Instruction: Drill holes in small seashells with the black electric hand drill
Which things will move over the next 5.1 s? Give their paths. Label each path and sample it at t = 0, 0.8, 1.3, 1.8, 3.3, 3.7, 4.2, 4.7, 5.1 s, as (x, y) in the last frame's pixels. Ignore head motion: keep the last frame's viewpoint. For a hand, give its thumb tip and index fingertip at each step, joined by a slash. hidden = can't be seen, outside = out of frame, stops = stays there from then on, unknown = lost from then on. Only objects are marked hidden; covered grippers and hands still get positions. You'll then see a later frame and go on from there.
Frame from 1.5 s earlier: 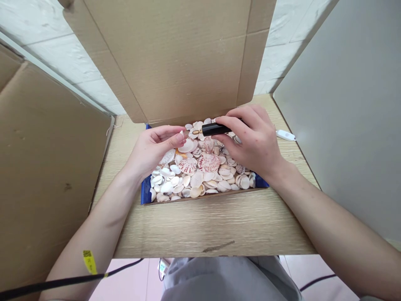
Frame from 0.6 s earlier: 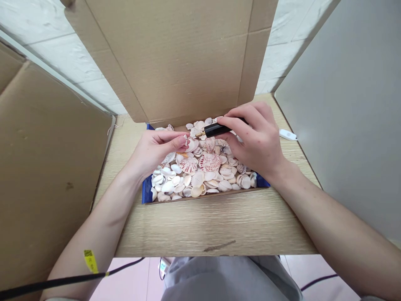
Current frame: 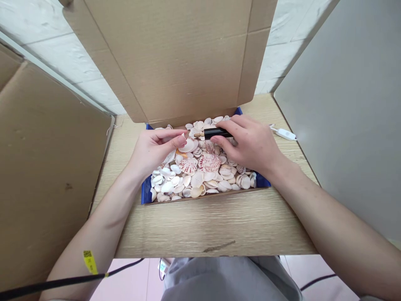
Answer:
black electric hand drill: (219, 133) (222, 134) (219, 132) (218, 133) (217, 135) (214, 142) stops
left hand: (189, 137)/(189, 131) (190, 139)/(190, 135) (190, 138)/(190, 135) (191, 141)/(191, 137) (191, 143)/(189, 138) (194, 146)/(195, 137) (192, 143)/(194, 136) stops
right hand: (214, 136)/(217, 129) (216, 133)/(219, 130) (216, 134)/(213, 127) (216, 136)/(213, 126) (212, 140)/(215, 129) (207, 149)/(213, 138) stops

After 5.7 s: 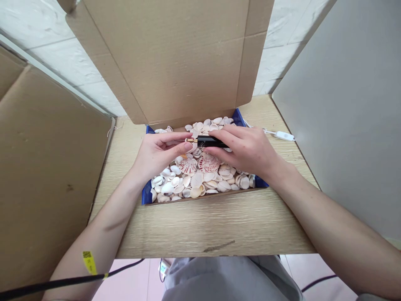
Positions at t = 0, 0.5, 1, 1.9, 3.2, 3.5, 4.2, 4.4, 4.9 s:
black electric hand drill: (212, 141) (215, 136) (215, 137) (215, 137) (216, 138) (216, 136) (220, 134) (219, 136) (217, 132)
small white seashell: (187, 141) (181, 131) (178, 131) (178, 134) (179, 136) (179, 137) (184, 140) stops
left hand: (193, 145)/(192, 135) (184, 132)/(185, 125) (180, 129)/(184, 122) (180, 130)/(185, 131) (181, 130)/(185, 135) (182, 132)/(186, 135) (190, 139)/(190, 137) (189, 137)/(189, 137) (190, 138)/(191, 141)
right hand: (206, 149)/(211, 136) (208, 143)/(214, 134) (209, 143)/(214, 133) (208, 144)/(214, 134) (209, 144)/(214, 135) (210, 142)/(213, 132) (212, 139)/(215, 129) (212, 139)/(215, 134) (214, 135)/(216, 126)

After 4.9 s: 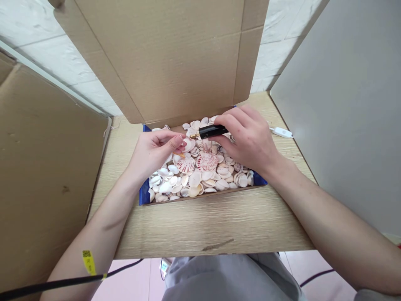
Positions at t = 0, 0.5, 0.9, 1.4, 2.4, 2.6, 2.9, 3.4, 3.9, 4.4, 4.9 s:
black electric hand drill: (214, 130) (215, 132) (213, 129) (217, 133) (215, 129) (216, 133) (214, 135) (212, 133) (213, 135) (212, 137) (212, 138)
left hand: (186, 137)/(188, 140) (184, 134)/(185, 134) (184, 134)/(184, 135) (185, 141)/(184, 139) (188, 139)/(184, 143) (187, 139)/(184, 136) (185, 136)/(183, 132) (190, 142)/(188, 145) (186, 141)/(184, 135) (187, 143)/(187, 138) (188, 145)/(189, 140)
right hand: (211, 134)/(213, 125) (209, 136)/(212, 128) (209, 136)/(211, 122) (210, 136)/(214, 128) (208, 136)/(212, 121) (210, 135)/(214, 127) (207, 139)/(214, 133) (210, 139)/(208, 125) (205, 143)/(214, 131) unknown

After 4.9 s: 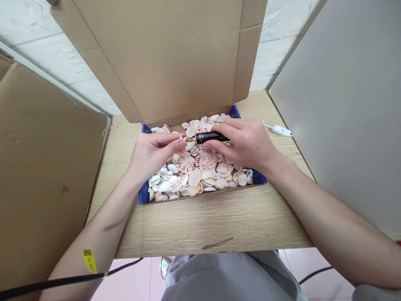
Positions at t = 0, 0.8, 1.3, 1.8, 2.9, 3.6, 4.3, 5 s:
black electric hand drill: (211, 137) (209, 141) (209, 139) (210, 138) (214, 130) (214, 130) (216, 132) (213, 129)
small white seashell: (181, 140) (185, 143) (187, 141) (185, 140) (177, 131) (180, 132) (181, 139) (181, 137)
left hand: (188, 144)/(189, 139) (190, 146)/(194, 142) (189, 143)/(193, 138) (192, 147)/(192, 132) (185, 138)/(181, 121) (187, 138)/(184, 124) (189, 144)/(189, 133) (190, 141)/(188, 130)
right hand: (203, 145)/(213, 136) (203, 150)/(211, 139) (203, 147)/(211, 138) (203, 146)/(212, 137) (208, 135)/(215, 129) (208, 135)/(215, 125) (211, 136)/(216, 131) (210, 135)/(210, 121)

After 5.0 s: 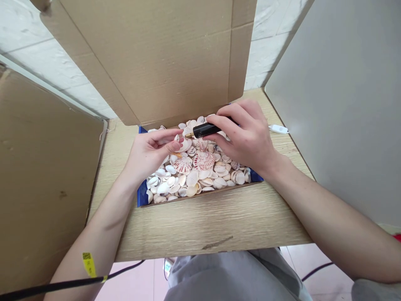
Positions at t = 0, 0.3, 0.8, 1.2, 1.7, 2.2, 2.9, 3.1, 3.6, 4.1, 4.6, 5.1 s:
black electric hand drill: (208, 129) (208, 127) (208, 132) (205, 133) (206, 135) (207, 137) (205, 137) stops
right hand: (205, 135)/(205, 121) (205, 133)/(207, 120) (201, 140)/(210, 127) (202, 142)/(203, 127) (201, 143)/(208, 129) (200, 145)/(211, 134) (198, 147)/(208, 134) stops

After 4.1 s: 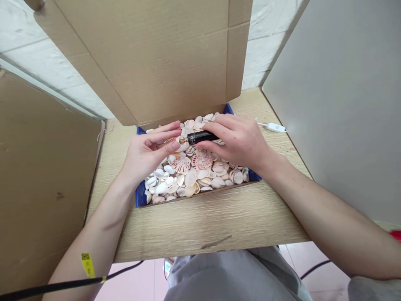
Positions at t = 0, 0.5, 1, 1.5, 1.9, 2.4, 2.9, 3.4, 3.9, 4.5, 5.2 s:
black electric hand drill: (203, 136) (203, 137) (202, 135) (204, 130) (206, 127) (206, 128) (206, 129) (207, 129) (206, 129) (206, 127) (207, 133)
small white seashell: (178, 140) (179, 140) (176, 137) (171, 134) (167, 133) (168, 135) (169, 136) (167, 134) (168, 133) (171, 136) (173, 139)
left hand: (183, 143)/(182, 132) (184, 145)/(185, 133) (181, 138)/(183, 135) (177, 132)/(177, 131) (172, 131)/(174, 129) (172, 131)/(175, 130) (172, 132)/(175, 131) (172, 131)/(175, 131) (172, 130)/(175, 129) (178, 134)/(179, 131) (181, 141)/(180, 136)
right hand: (197, 145)/(205, 132) (196, 146)/(204, 132) (196, 146)/(204, 132) (198, 140)/(205, 125) (200, 136)/(207, 123) (200, 135)/(207, 123) (200, 136)/(207, 123) (200, 136)/(207, 123) (199, 136)/(206, 123) (200, 136)/(205, 123) (199, 138)/(207, 131)

